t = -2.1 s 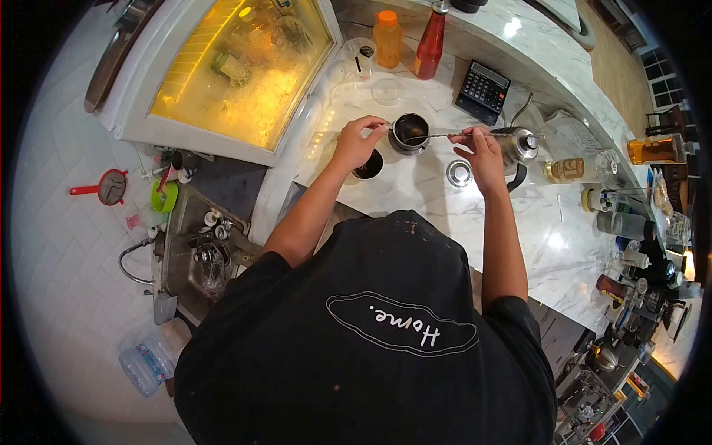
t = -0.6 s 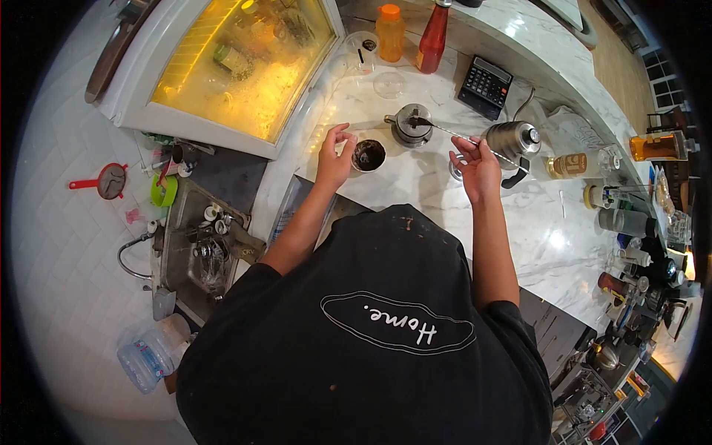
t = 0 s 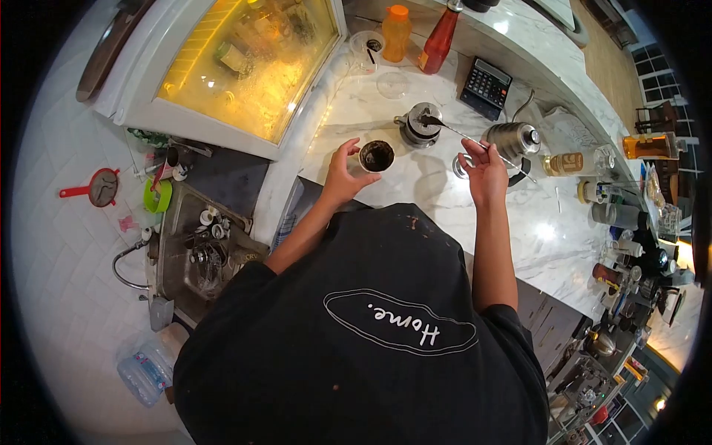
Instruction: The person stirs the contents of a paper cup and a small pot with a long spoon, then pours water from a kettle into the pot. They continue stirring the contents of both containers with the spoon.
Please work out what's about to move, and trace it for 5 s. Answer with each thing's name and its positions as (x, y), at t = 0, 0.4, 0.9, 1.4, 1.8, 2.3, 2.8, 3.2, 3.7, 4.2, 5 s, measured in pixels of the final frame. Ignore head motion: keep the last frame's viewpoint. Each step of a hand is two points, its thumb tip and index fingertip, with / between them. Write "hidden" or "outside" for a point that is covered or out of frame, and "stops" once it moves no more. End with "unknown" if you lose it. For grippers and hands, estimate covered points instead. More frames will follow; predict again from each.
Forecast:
long metal bar spoon: (476, 142) (452, 168) (435, 179) (438, 171) (485, 168) (465, 156) (450, 170) (442, 174) (428, 180) (431, 178) (437, 175)
round metal coffee filter press disc: (424, 119) (397, 144) (380, 156) stops
left hand: (377, 175)/(357, 141) (366, 178)/(356, 144) (360, 180)/(354, 146) (358, 181)/(356, 142) (357, 145)/(357, 113) (404, 122)/(399, 118) stops
right hand: (493, 145)/(481, 142) (468, 167)/(455, 164) (446, 176)/(434, 175) (435, 163)/(425, 164) (484, 161)/(469, 156) (453, 142)/(451, 139) (440, 151)/(439, 145) (433, 152)/(433, 147) (420, 157)/(421, 154) (423, 158)/(423, 155) (428, 158)/(426, 154)

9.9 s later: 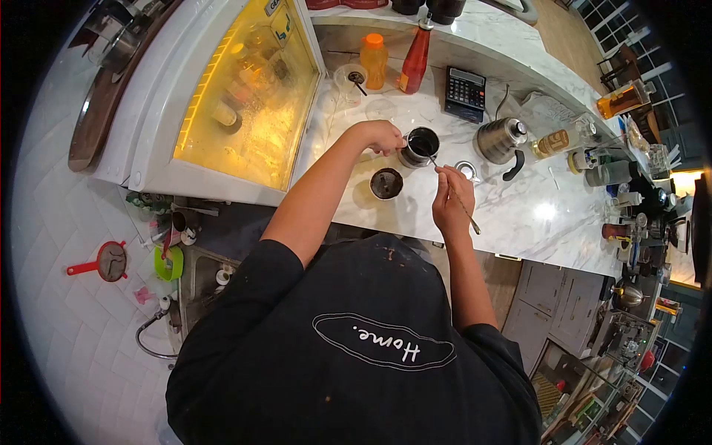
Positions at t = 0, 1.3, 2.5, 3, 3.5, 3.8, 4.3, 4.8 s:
long metal bar spoon: (451, 186) (448, 190) (453, 185) (447, 190) (450, 187) (453, 178) (460, 175) (489, 173)
left hand: (406, 146)/(396, 152) (404, 146)/(397, 152) (405, 146)/(397, 151) (405, 146)/(397, 152) (406, 146)/(398, 152) (405, 146)/(397, 152) (403, 146)/(396, 149) (404, 148)/(399, 134)
right hand: (441, 174)/(438, 170) (440, 174)/(436, 168) (442, 171)/(439, 165) (437, 177)/(435, 172) (440, 174)/(437, 169) (443, 166)/(439, 162) (448, 165)/(444, 160) (481, 161)/(467, 158)

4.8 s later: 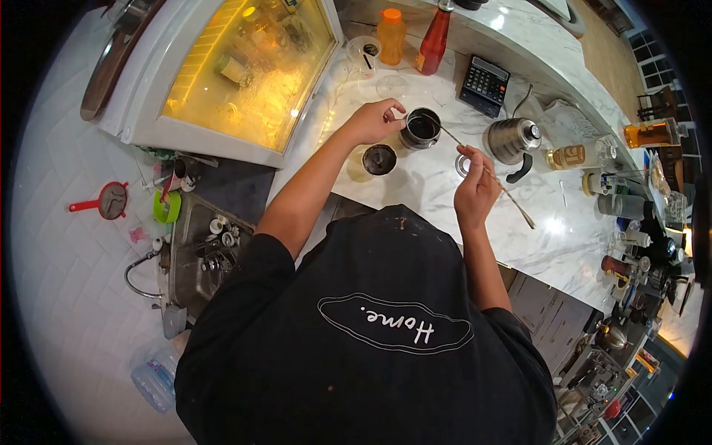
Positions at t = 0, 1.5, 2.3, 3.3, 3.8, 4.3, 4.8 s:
long metal bar spoon: (483, 169) (460, 173) (492, 133) (495, 138) (493, 137) (490, 163) (497, 180)
paper cup of coffee grounds: (378, 160) (396, 171) (388, 165) (391, 162) (389, 165) (402, 166) (406, 177)
round metal coffee filter press disc: (379, 160) (396, 174) (430, 123) (424, 125) stops
left hand: (403, 128)/(402, 113) (396, 193)/(394, 152) (399, 180)/(383, 148) (402, 174)/(382, 143) (402, 177)/(380, 146) (412, 185)/(396, 143) (413, 200)/(404, 149)
right hand: (477, 155)/(463, 149) (472, 162)/(456, 168) (511, 129)/(494, 132) (478, 126)/(463, 128) (480, 128)/(467, 130) (474, 152)/(457, 156) (465, 166)/(458, 166)

